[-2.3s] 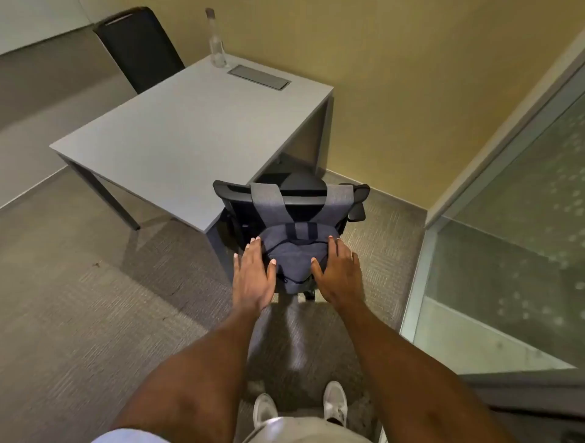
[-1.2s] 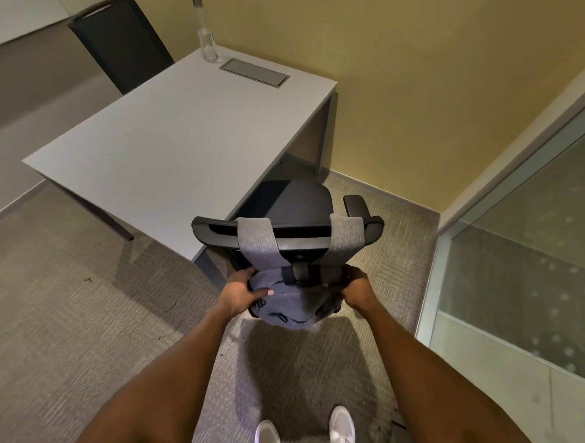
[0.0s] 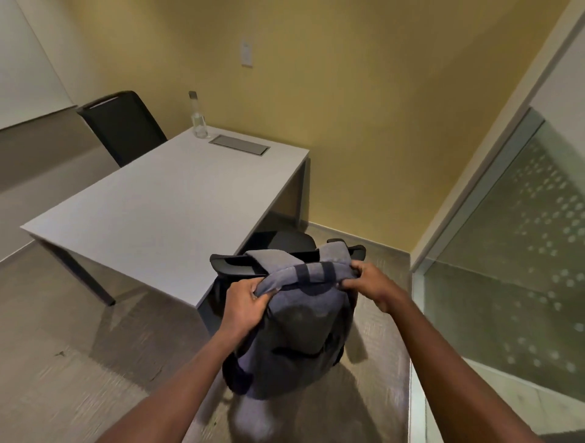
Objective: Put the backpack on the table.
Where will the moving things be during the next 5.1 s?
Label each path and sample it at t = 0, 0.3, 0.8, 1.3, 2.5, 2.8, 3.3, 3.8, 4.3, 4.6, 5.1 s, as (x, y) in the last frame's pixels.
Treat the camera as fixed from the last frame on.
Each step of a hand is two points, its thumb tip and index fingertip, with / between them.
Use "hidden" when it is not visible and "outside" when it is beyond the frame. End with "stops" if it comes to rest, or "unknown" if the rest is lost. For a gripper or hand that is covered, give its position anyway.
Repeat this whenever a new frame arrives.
gray backpack: (294, 329) (296, 321) (321, 321) (324, 342) (258, 366) (261, 378) (297, 383) (400, 316) (455, 215) (431, 176) (371, 134)
left hand: (275, 287)/(271, 297) (282, 283)/(275, 292) (309, 283)/(301, 291) (302, 309)/(301, 317) (245, 330)/(240, 345) (237, 342)/(242, 333) (297, 331)/(295, 332) (386, 274)/(389, 278) (439, 179)/(438, 184) (414, 142)/(413, 143) (354, 109)/(356, 105)
right hand: (338, 287)/(334, 274) (338, 236)/(336, 246) (383, 243)/(385, 239) (368, 287)/(367, 293) (231, 288)/(229, 288) (260, 298)/(263, 306) (352, 340)/(354, 312) (450, 280)/(446, 262) (494, 184)/(493, 168) (462, 144)/(459, 136) (397, 115)/(391, 108)

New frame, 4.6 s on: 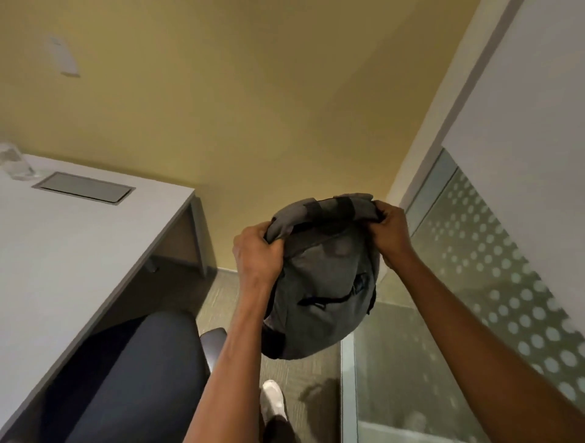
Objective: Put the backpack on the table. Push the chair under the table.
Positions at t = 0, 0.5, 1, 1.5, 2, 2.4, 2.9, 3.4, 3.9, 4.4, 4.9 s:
gray backpack: (320, 276) (245, 195) (169, 165) (140, 165) (140, 162) (145, 160) (148, 152) stops
left hand: (283, 229)/(282, 230) (206, 155)/(210, 148) (125, 105)/(126, 103) (101, 102)/(102, 101) (121, 101)/(101, 97) (149, 120)/(129, 119) (152, 126)/(131, 120) (176, 162)/(156, 149) (208, 227)/(190, 214) (199, 289)/(179, 276) (91, 368)/(72, 336)
right hand: (361, 220)/(356, 206) (280, 158)/(271, 149) (198, 121)/(196, 117) (161, 116)/(165, 117) (156, 111)/(157, 113) (164, 108)/(170, 114) (180, 116)/(184, 113) (201, 154)/(207, 139) (242, 213)/(245, 195) (230, 273)/(234, 253) (108, 372)/(131, 325)

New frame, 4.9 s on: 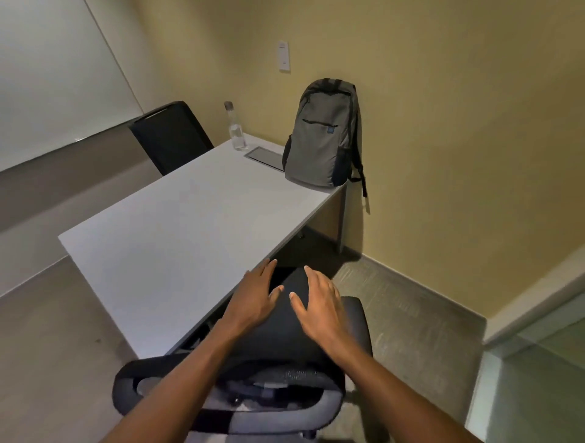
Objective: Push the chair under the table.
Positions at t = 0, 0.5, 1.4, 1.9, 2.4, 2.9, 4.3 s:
black office chair: (270, 361) (270, 361) (252, 367) (288, 321) (314, 278) (311, 251) (303, 222)
left hand: (282, 284)/(274, 259) (204, 372)/(205, 339) (233, 352)/(222, 376) (277, 312)/(268, 334) (301, 267)/(297, 294) (294, 235)/(292, 257) (283, 209)/(285, 225)
right hand: (293, 291)/(310, 265) (228, 378)/(253, 342) (268, 352)/(286, 363) (306, 301)/(317, 304) (330, 248)/(338, 257) (319, 218)/(328, 226) (306, 189)/(310, 198)

